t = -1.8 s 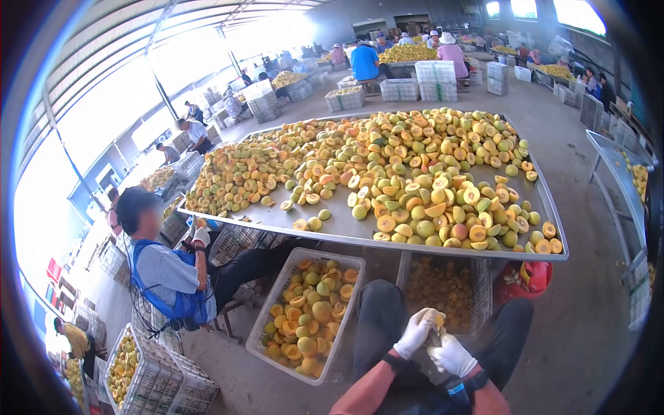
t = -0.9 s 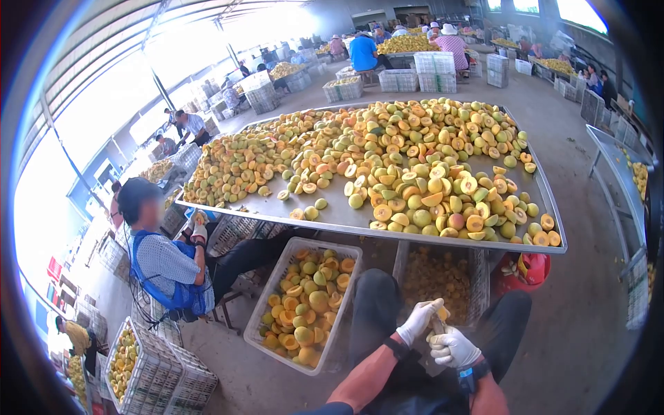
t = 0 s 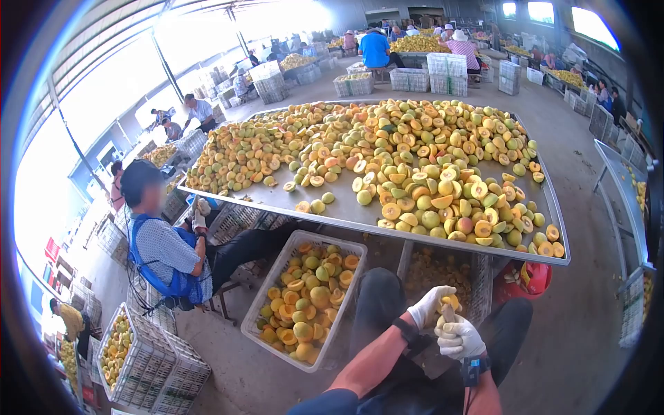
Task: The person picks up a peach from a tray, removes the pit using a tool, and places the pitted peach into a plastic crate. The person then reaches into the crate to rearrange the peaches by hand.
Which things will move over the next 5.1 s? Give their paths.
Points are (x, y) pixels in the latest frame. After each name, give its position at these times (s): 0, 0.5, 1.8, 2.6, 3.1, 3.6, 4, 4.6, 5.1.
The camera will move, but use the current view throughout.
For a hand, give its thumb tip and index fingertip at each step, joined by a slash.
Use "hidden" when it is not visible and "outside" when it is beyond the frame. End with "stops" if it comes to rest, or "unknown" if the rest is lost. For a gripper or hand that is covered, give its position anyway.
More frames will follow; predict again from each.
metal pitting tool: (448, 314) (463, 297) (442, 328) (447, 310) (436, 317) (438, 322) (435, 324) (428, 324) (427, 326)
yellow peach half: (450, 303) (437, 270) hidden hidden hidden hidden hidden hidden hidden
yellow-green peach half: hidden hidden (393, 207) (385, 222) (426, 303) (429, 313) (420, 313) stops
left hand: (453, 287)/(458, 303) (445, 275)/(435, 258) (396, 215)/(394, 204) (379, 212)/(393, 219) (412, 300)/(432, 288) (422, 321)/(438, 296) (414, 292)/(434, 301) (417, 296)/(437, 305) (416, 297)/(433, 312)
right hand: (448, 325)/(443, 323) (458, 313)/(466, 292) (438, 340)/(442, 335) (446, 321)/(450, 312) (437, 330)/(443, 324) (436, 333)/(443, 329) (435, 334)/(441, 329) (428, 335)/(433, 327) (427, 340)/(433, 333)

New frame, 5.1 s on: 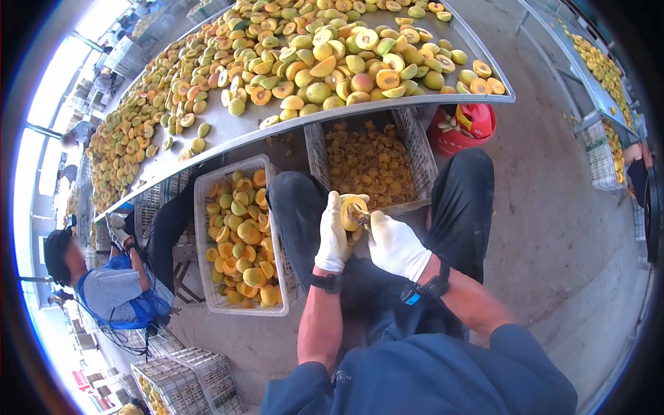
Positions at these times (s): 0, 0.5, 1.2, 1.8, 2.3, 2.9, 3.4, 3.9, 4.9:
metal pitting tool: (364, 219) (375, 228) (375, 237) (374, 239) (387, 218) (387, 215) (405, 178) (391, 209) (388, 221)
yellow-green peach half: (353, 213) (364, 216) (366, 211) (369, 216) (386, 195) (386, 194) (349, 161) (255, 213) hidden
left hand: (330, 193)/(362, 201) (358, 196)/(371, 210) (369, 205)/(372, 211) (363, 204)/(379, 207) (382, 178)/(396, 190) (379, 177)/(394, 194) (362, 166)/(347, 147) (265, 209)/(250, 204) (262, 96)/(256, 94)
right hand: (372, 236)/(376, 225) (384, 243)/(383, 237) (379, 257)/(375, 251) (380, 261)/(375, 257) (401, 228)/(391, 231) (398, 224)/(388, 227) (402, 190)/(407, 182) (396, 216)/(397, 208) (389, 229)/(393, 225)

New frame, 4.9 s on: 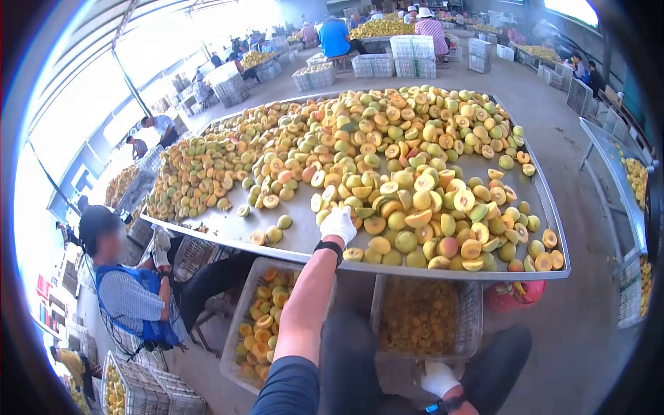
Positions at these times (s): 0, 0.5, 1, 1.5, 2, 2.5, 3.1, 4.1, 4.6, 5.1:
metal pitting tool: (422, 366) (424, 365) (427, 364) (431, 359) (433, 366) (415, 368) (414, 365) (421, 375) (417, 386) (419, 389)
orange-yellow peach half: hidden (355, 237) (401, 330) (411, 352) (406, 354) (405, 357) (409, 357) (419, 356) (418, 367) (419, 370)
left hand: (353, 220)/(347, 215) (364, 240)/(355, 234) (392, 309)/(417, 323) (396, 354)/(415, 340) (395, 344)/(416, 340) (397, 341)/(417, 344) (396, 342)/(416, 343) (416, 346)/(422, 349) (411, 355)/(423, 356) (417, 363)/(422, 355)
right hand: (420, 373)/(425, 370) (419, 375)/(422, 372) (426, 376)/(430, 370) (431, 373)/(438, 366) (432, 379)/(439, 373) (420, 379)/(424, 373) (417, 375)/(417, 371) (415, 390)/(414, 389) (410, 400)/(413, 398) (417, 400)/(412, 403)

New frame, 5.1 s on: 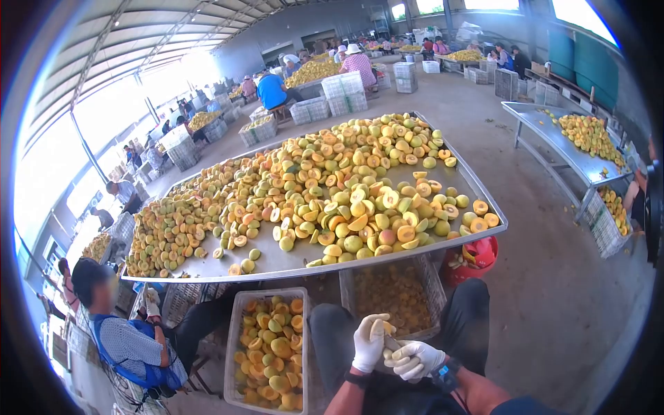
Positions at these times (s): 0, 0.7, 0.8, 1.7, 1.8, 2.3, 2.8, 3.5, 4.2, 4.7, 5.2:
metal pitting tool: (392, 343) (398, 336) (398, 332) (409, 320) (411, 323) (412, 329) (409, 332) (406, 335) (408, 329) (392, 337) (391, 342)
orange-yellow peach half: (387, 329) (397, 324) (398, 320) (314, 293) (286, 312) (278, 303) hidden hidden hidden hidden hidden
small yellow peach half: hidden hidden hidden hidden hidden hidden (322, 244) (323, 245) (373, 320) (379, 331) (381, 334)
left hand: (380, 320)/(386, 317) (390, 312)/(402, 317) (390, 309)/(404, 315) (322, 294)/(308, 283) (291, 311)/(279, 304) (285, 297)/(275, 301) (327, 236)/(318, 242) (322, 241)/(329, 245) (366, 321)/(375, 310) (365, 322)/(380, 314) (372, 326)/(381, 320)
right hand: (395, 355)/(392, 358) (406, 344)/(397, 348) (408, 339)/(399, 343) (414, 329)/(418, 325) (415, 332)/(418, 327) (415, 336)/(419, 330) (412, 338)/(414, 333) (409, 342)/(413, 337) (409, 342)/(413, 339) (399, 348)/(402, 343) (395, 350)/(398, 345)

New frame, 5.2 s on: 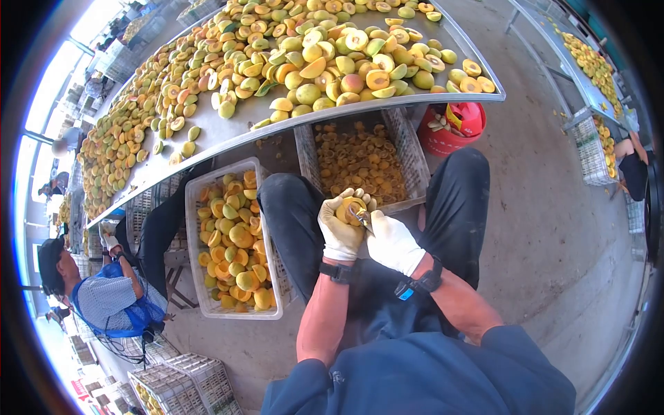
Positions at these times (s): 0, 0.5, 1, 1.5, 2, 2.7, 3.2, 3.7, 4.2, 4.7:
metal pitting tool: (365, 220) (362, 222) (361, 223) (366, 228) (362, 231) (371, 214) (367, 214) (373, 194) (380, 185) (383, 170)
small yellow peach half: (352, 211) (350, 212) (349, 214) (355, 219) (352, 217) (365, 192) (369, 188) (373, 175) (363, 167) (335, 162)
left hand: (339, 199)/(350, 191) (335, 202)/(345, 194) (338, 203)/(345, 197) (351, 201)/(358, 200) (350, 200)/(349, 191) (354, 193)/(356, 179) (360, 179)/(372, 185) (365, 163)/(377, 172) (349, 153)/(364, 155) (335, 159)/(329, 151)
right hand: (371, 230)/(374, 224) (368, 230)/(367, 223) (366, 228)/(365, 228) (375, 242)/(372, 234) (369, 245)/(367, 235) (373, 231)/(374, 228) (377, 223)/(377, 224) (381, 204)/(375, 206) (392, 195)/(383, 198) (388, 188)/(386, 169)

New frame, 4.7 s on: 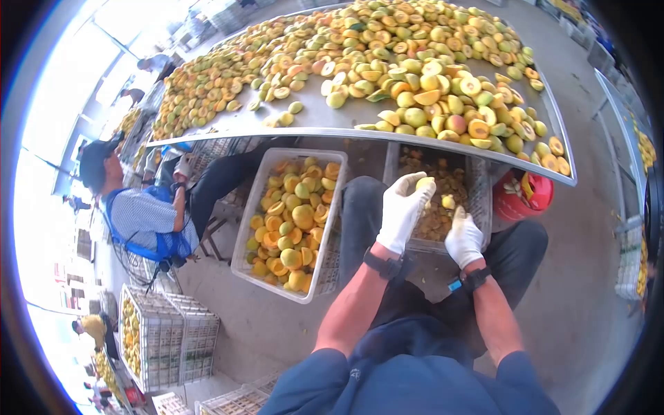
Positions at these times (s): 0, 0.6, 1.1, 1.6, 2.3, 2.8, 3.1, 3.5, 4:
metal pitting tool: (455, 211) (451, 209) (461, 209) (456, 224) (456, 226) (458, 218) (438, 228) (432, 230) (426, 232)
small yellow peach half: (425, 187) (272, 233) hidden hidden hidden (295, 311) stops
large orange peach half: hidden hidden hidden (412, 115) (424, 93) (425, 197) (418, 211) (419, 216) (418, 221)
left hand: (431, 184)/(425, 176) (284, 228)/(273, 220) (444, 212)/(455, 203) (432, 106)/(423, 116) (420, 92)/(423, 96) (420, 193)/(428, 188) (401, 202)/(421, 200) (399, 199)/(424, 205) (403, 200)/(429, 215)
right hand: (455, 228)/(458, 211) (456, 228)/(455, 208) (468, 225)/(462, 210) (460, 238)/(457, 233) (461, 239)/(459, 231) (455, 233)/(458, 221) (437, 243)/(443, 237) (433, 244)/(442, 237) (428, 245)/(435, 238)

